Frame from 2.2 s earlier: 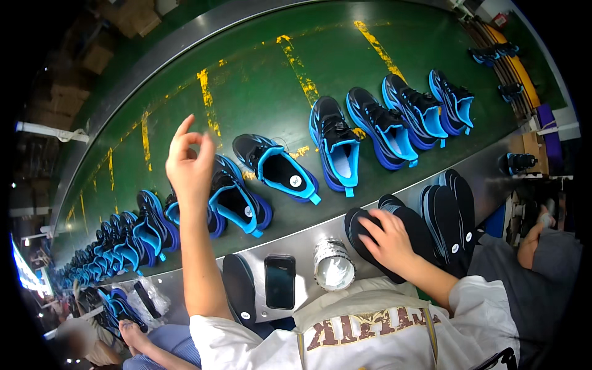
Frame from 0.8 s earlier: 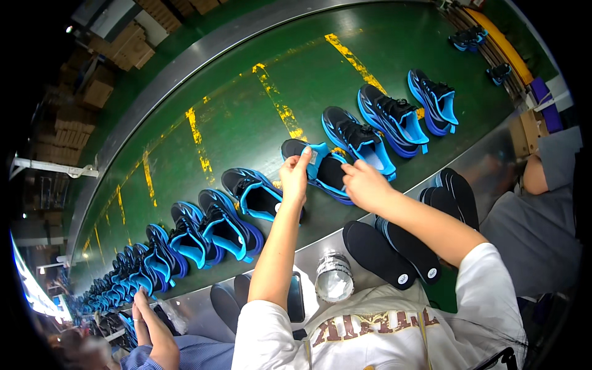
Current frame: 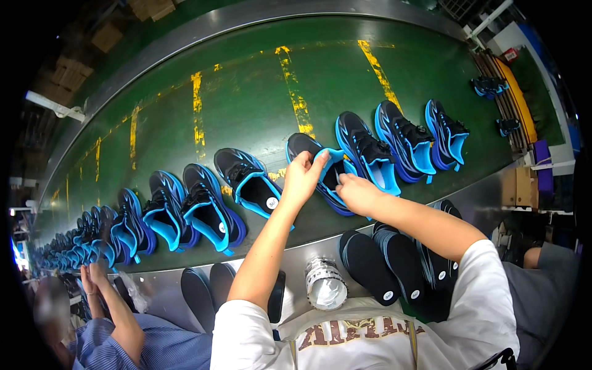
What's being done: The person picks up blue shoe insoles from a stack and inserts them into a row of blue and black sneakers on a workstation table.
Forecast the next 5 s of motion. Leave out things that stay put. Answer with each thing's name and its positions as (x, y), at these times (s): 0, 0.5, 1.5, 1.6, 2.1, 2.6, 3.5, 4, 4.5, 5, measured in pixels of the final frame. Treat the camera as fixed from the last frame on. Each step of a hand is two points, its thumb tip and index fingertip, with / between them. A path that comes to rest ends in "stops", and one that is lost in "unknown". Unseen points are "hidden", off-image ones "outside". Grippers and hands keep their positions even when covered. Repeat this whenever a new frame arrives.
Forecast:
black insole with blue underside: (333, 177) (329, 176) (341, 188) stops
black insole with blue underside: (432, 248) (432, 248) (432, 248) (432, 248) (432, 248) (432, 248) (452, 204) (438, 206) (388, 164) (384, 164)
left hand: (326, 153)/(316, 168) (318, 154)/(307, 169) (324, 191)/(322, 185) (321, 186)/(318, 181) (307, 165)/(305, 154) (309, 158)/(306, 149) (345, 181)/(345, 173) (373, 153)/(372, 132) (377, 138)/(361, 142) (377, 144)/(357, 141)
right hand: (345, 198)/(343, 194) (334, 193)/(336, 189) (363, 233)/(363, 223) (359, 233)/(360, 223) (399, 250)/(401, 236) (420, 284)/(432, 264) (453, 239)/(455, 224) (443, 225)/(442, 223) (391, 182)/(391, 182) (386, 182)/(389, 175)

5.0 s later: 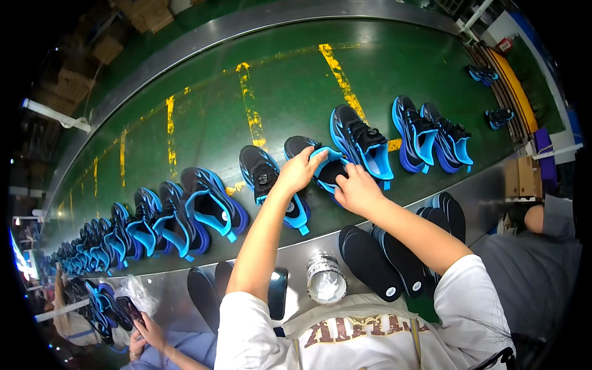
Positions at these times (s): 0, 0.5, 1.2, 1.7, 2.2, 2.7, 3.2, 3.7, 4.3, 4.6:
blue and black sneaker: (319, 169) (320, 170) (324, 171) (324, 170) (325, 169) (328, 167) (327, 169) (324, 169) (328, 173) (331, 173)
left hand: (324, 153)/(311, 151) (324, 150)/(313, 159) (325, 154)/(311, 164) (326, 155)/(313, 158) (344, 155)/(330, 150) (325, 151)/(314, 150) (328, 165)/(320, 156) (324, 159)/(314, 143) (312, 152)/(305, 149) (322, 162)/(315, 161)
right hand: (340, 191)/(344, 184) (340, 187)/(340, 184) (342, 188)/(343, 185) (353, 198)/(351, 192) (326, 185)/(319, 175) (339, 190)/(329, 179) (368, 212)/(365, 203) (357, 209)/(350, 199) (393, 240)/(390, 224) (414, 269)/(420, 251)

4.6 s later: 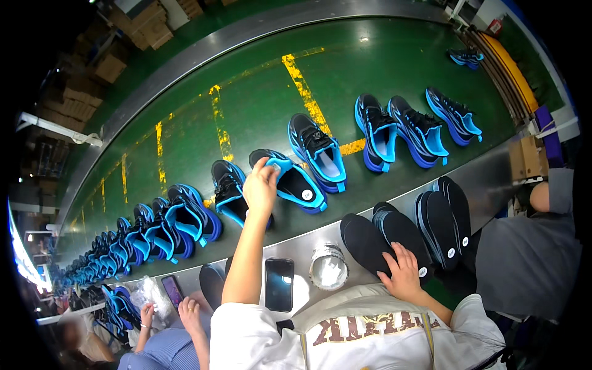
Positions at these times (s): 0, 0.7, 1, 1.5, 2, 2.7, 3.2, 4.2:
blue and black sneaker: (316, 153) (317, 153) (322, 154) (331, 160) (331, 159) (332, 159) (334, 158) (338, 159)
black insole with blue underside: (403, 239) (390, 219) (400, 139) (350, 161) (342, 159) (340, 159) (342, 159) (348, 146)
left hand: (277, 172)/(271, 172) (322, 155)/(309, 142) (324, 128)/(311, 132) (325, 129)/(321, 149) (329, 131)/(325, 147) (334, 134)/(328, 147) (330, 136)/(325, 152) (340, 165)/(336, 156)
right hand: (382, 273)/(387, 254) (407, 244)/(413, 220) (415, 172)/(417, 162) (367, 182)/(365, 178) (350, 175)/(350, 170) (354, 178)/(356, 176) (353, 177)/(350, 172) (382, 204)/(380, 197)

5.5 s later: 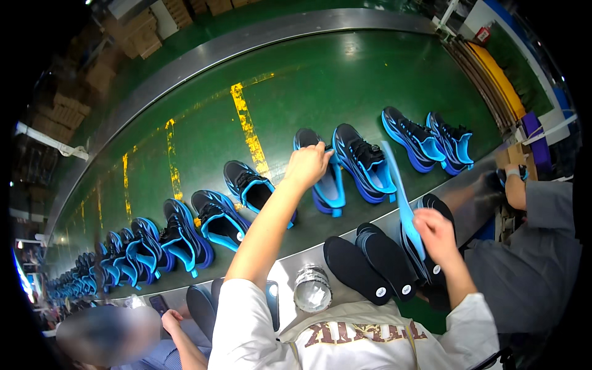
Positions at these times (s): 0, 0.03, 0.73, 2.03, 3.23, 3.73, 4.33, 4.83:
black insole with blue underside: (403, 201) (400, 199) (336, 183) (333, 188) (329, 184) stops
black insole with blue underside: (389, 265) (389, 265) (389, 265) (389, 265) (389, 265) (410, 245) (378, 177) (364, 173)
left hand: (331, 153)/(322, 147) (330, 153)/(320, 151) (324, 155)/(320, 168) (320, 165)/(316, 154) (313, 173)/(305, 169) (309, 149)/(306, 165) (357, 136)/(351, 152) (357, 138)/(345, 147)
right hand: (416, 222)/(413, 219) (410, 219)/(408, 217) (344, 202)/(345, 192) (340, 210)/(350, 207) (389, 280)/(390, 261) (401, 280)/(410, 262) (404, 187)/(406, 187) (375, 187)/(379, 175)

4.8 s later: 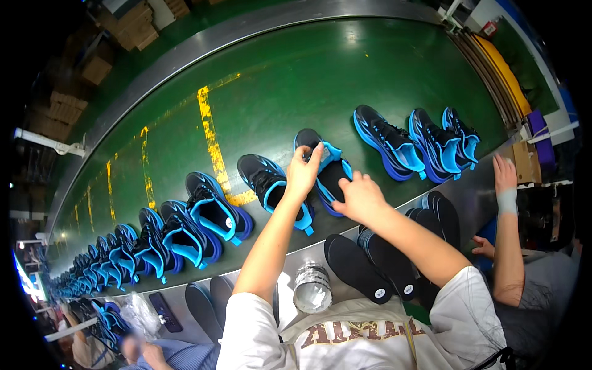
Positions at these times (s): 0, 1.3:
right hand: (336, 202)/(343, 187) (338, 195)/(330, 185)

